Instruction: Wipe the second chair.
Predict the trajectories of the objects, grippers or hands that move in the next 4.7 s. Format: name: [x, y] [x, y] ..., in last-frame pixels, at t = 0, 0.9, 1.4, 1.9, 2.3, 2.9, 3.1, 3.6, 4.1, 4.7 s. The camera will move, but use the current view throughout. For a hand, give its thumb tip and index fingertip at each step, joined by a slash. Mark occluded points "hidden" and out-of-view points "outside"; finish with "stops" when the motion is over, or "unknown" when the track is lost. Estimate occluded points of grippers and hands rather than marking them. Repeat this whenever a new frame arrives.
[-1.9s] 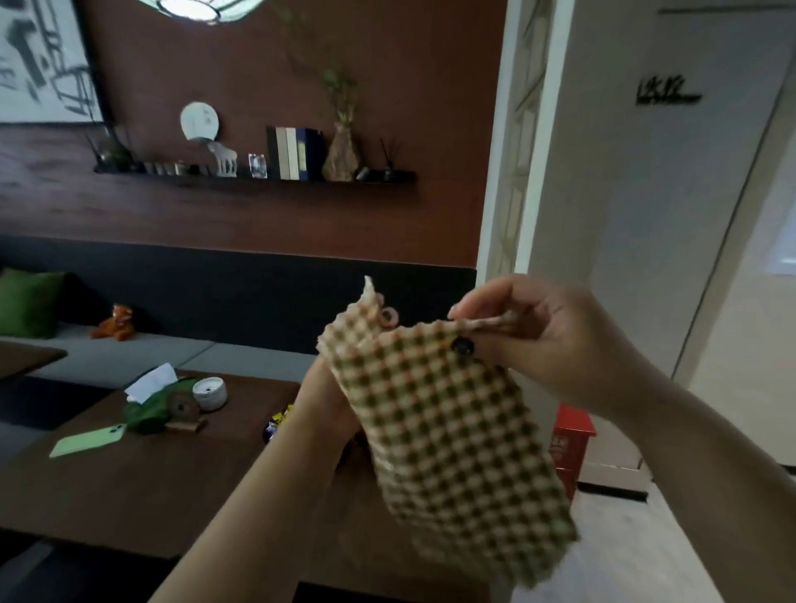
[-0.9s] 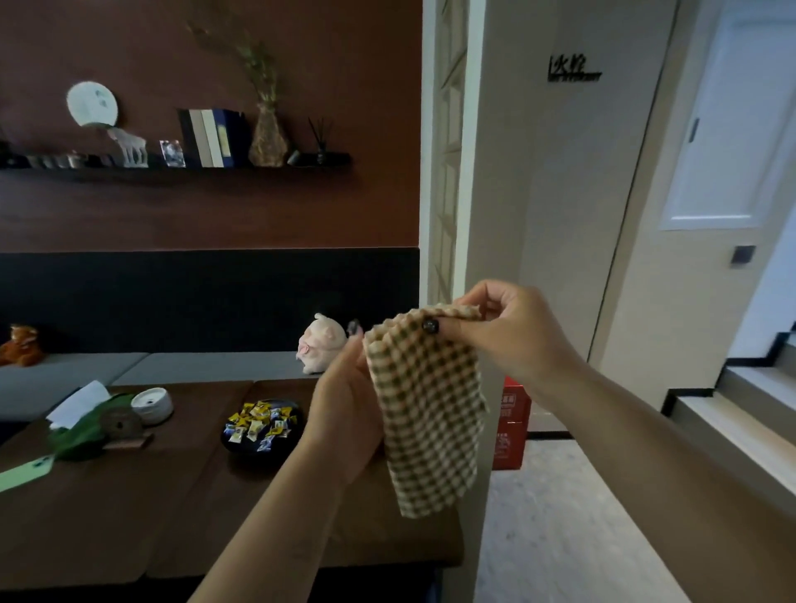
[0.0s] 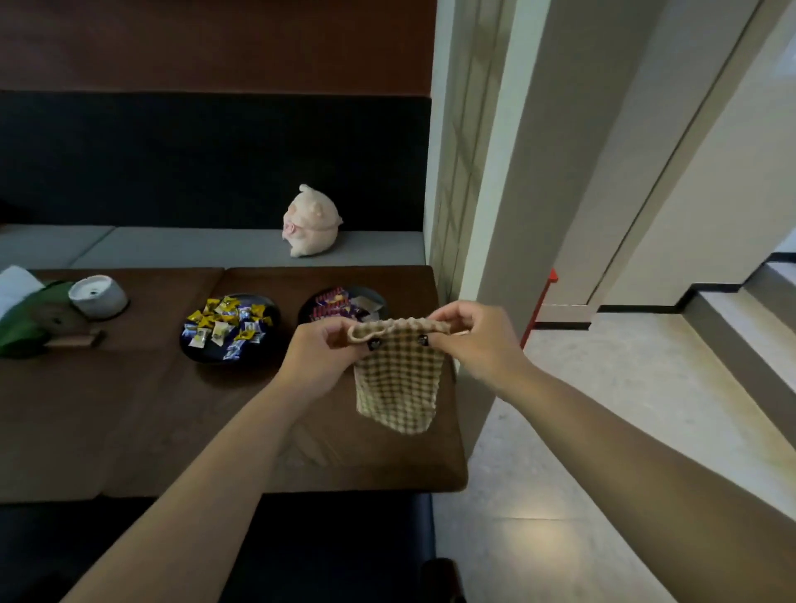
checkered cloth: [400, 375] [387, 425] [508, 531] outside outside outside outside outside outside outside
black padded chair with wooden armrests: [338, 553] [338, 553] [338, 553] outside outside outside outside outside outside outside
left hand: [370, 348]/[373, 338] [367, 433]/[354, 420] [411, 553]/[406, 535] outside outside outside outside outside outside outside/[435, 598]
right hand: [421, 338]/[424, 323] [395, 426]/[423, 401] [504, 551]/[515, 538] outside outside outside outside outside outside outside

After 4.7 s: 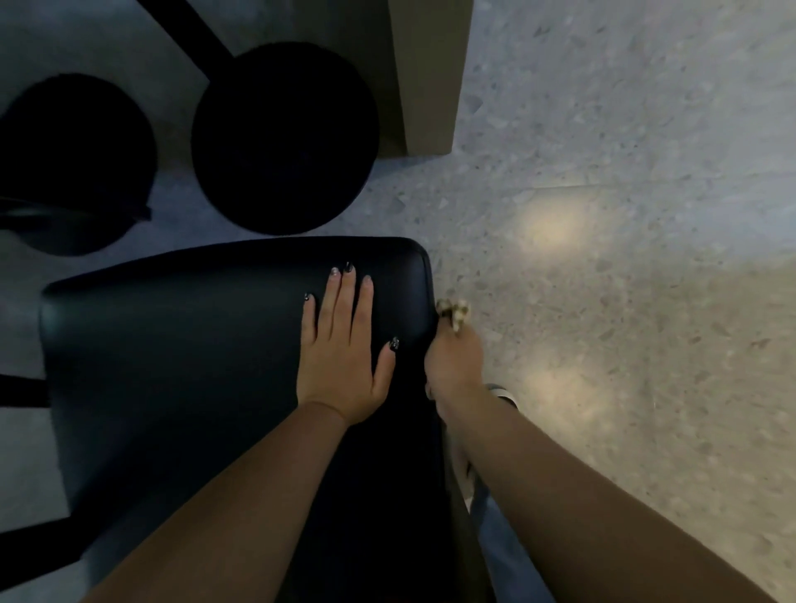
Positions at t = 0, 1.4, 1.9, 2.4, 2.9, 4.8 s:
checkered cloth: [455, 313] [340, 219] [309, 211] [44, 288] [165, 248] [51, 430]
left hand: [386, 341]/[361, 281] [193, 393]/[140, 323] [160, 466]/[106, 352] [171, 457]/[96, 354] [169, 458]/[103, 353] [155, 462]/[101, 411]
right hand: [445, 319]/[428, 327] [359, 227]/[343, 210] [306, 219]/[334, 213] [47, 288]/[60, 276] [187, 250]/[183, 248] [54, 411]/[57, 422]

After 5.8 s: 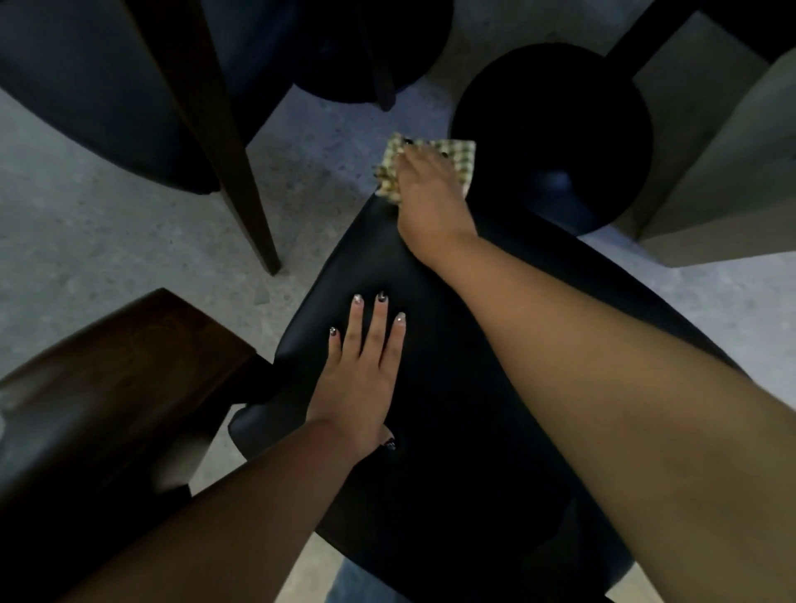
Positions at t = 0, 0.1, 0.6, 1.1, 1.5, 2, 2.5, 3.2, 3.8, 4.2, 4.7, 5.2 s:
checkered cloth: [425, 167] [454, 179] [734, 387] [516, 232] [498, 239] [708, 448] [651, 400] [567, 343] [427, 215] [278, 439] [470, 232] [321, 481]
left hand: [394, 428]/[394, 310] [396, 429]/[396, 308] [397, 430]/[394, 310] [396, 431]/[395, 309] [399, 432]/[394, 308] [395, 435]/[394, 311] [389, 437]/[394, 310] [410, 382]/[403, 325] [296, 266]/[364, 211] [302, 260]/[376, 206] [336, 230]/[416, 215] [355, 278]/[412, 214]
right hand: [416, 195]/[401, 139] [450, 210]/[439, 151] [704, 415]/[747, 378] [480, 246]/[516, 194] [485, 277]/[479, 213] [680, 470]/[723, 444] [603, 420]/[644, 362] [548, 388]/[567, 317] [432, 253]/[432, 195] [289, 449]/[258, 413] [486, 252]/[476, 209] [335, 501]/[310, 469]

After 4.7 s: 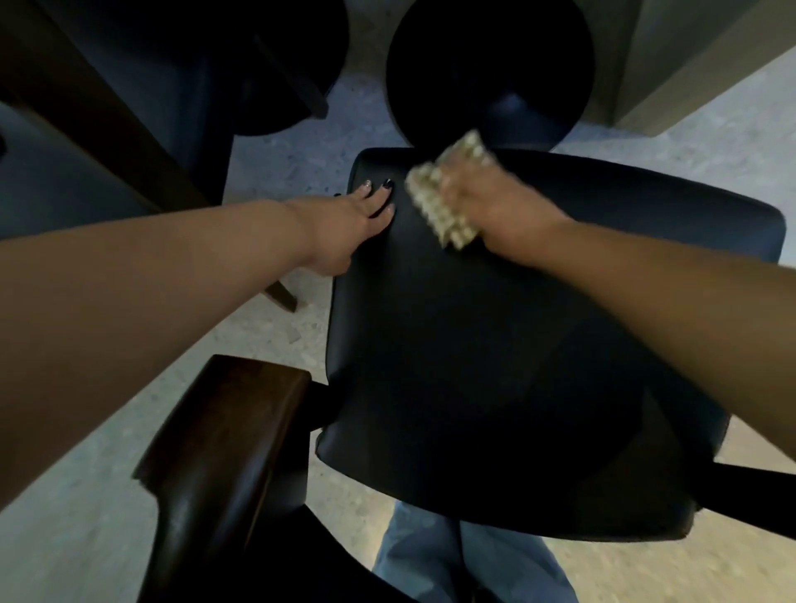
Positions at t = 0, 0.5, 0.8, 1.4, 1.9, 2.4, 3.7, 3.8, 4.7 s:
checkered cloth: [448, 191] [415, 465] [465, 314] [453, 446] [537, 174] [467, 447] [630, 259] [538, 258] [533, 343]
left hand: [329, 244]/[393, 199] [365, 278]/[388, 200] [391, 314]/[388, 210] [385, 321]/[387, 210] [368, 311]/[388, 207] [375, 304]/[386, 205] [454, 343]/[481, 224] stops
right hand: [470, 203]/[444, 168] [435, 477]/[401, 459] [467, 329]/[436, 305] [473, 465]/[432, 446] [554, 211]/[542, 154] [485, 453]/[448, 442] [606, 298]/[645, 251] [529, 285]/[541, 234] [546, 373]/[530, 322]

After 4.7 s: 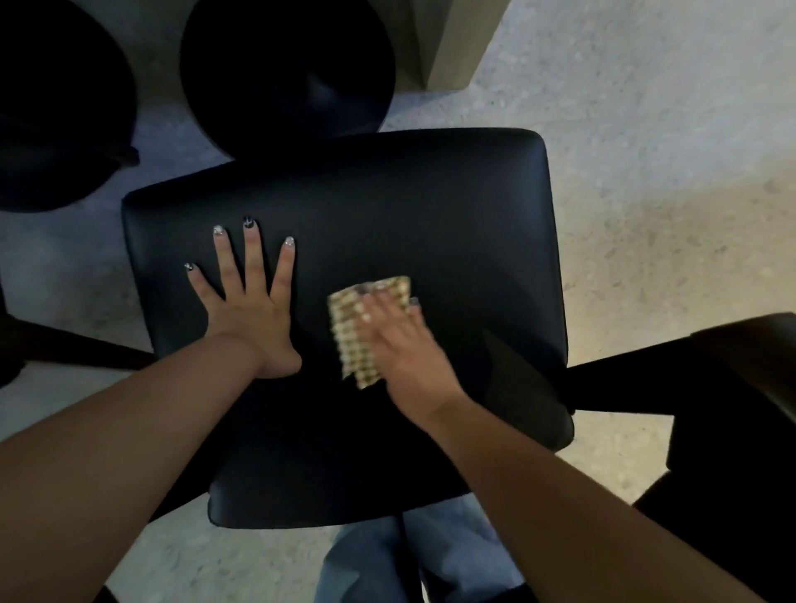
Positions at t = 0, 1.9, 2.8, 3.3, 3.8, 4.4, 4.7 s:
checkered cloth: [369, 328] [499, 398] [362, 437] [488, 307] [516, 306] [304, 346] [256, 183]
left hand: [305, 358]/[272, 232] [302, 363]/[271, 235] [303, 360]/[272, 235] [301, 361]/[273, 233] [297, 358]/[269, 232] [167, 376]/[131, 239] [158, 360]/[122, 234]
right hand: [387, 353]/[364, 309] [455, 428]/[515, 392] [384, 451]/[345, 450] [476, 359]/[497, 289] [491, 340]/[533, 293] [299, 353]/[272, 343] [265, 209]/[240, 146]

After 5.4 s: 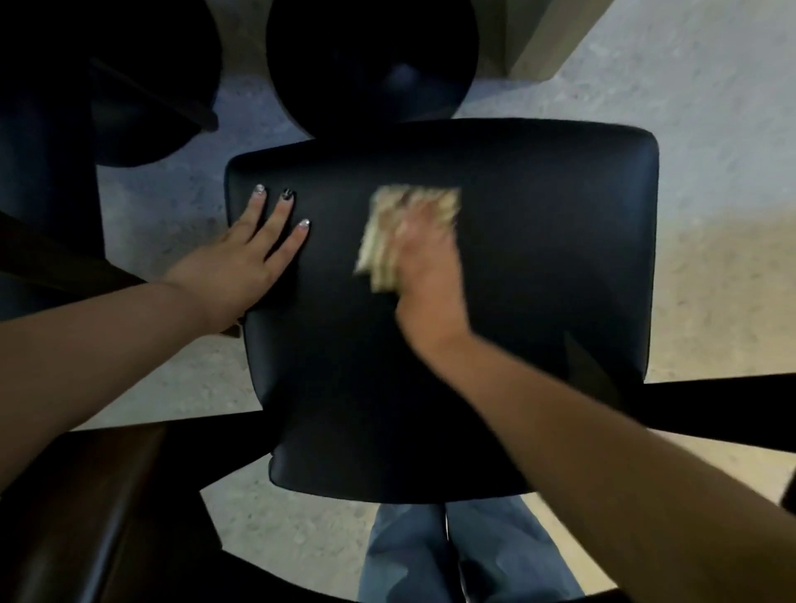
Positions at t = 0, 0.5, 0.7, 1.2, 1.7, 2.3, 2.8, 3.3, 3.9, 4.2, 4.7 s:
checkered cloth: [404, 234] [550, 165] [471, 233] [428, 378] outside outside outside outside outside outside outside
black padded chair with wooden armrests: [442, 329] [442, 329] [442, 329] [442, 329] [442, 329] [438, 370] [418, 365] [453, 392] [440, 346] [426, 281] [404, 186]
left hand: [235, 295]/[293, 212] [246, 294]/[284, 211] [244, 277]/[295, 208] [338, 358]/[357, 278] [466, 551]/[435, 472] [529, 590]/[481, 545] [519, 575]/[483, 518] [540, 594]/[471, 507] [529, 566]/[477, 488] [497, 465]/[456, 431] [501, 362]/[459, 334]
right hand: [418, 286]/[401, 235] [550, 224]/[538, 159] [480, 293]/[464, 223] [450, 412]/[411, 363] outside outside outside outside outside outside outside

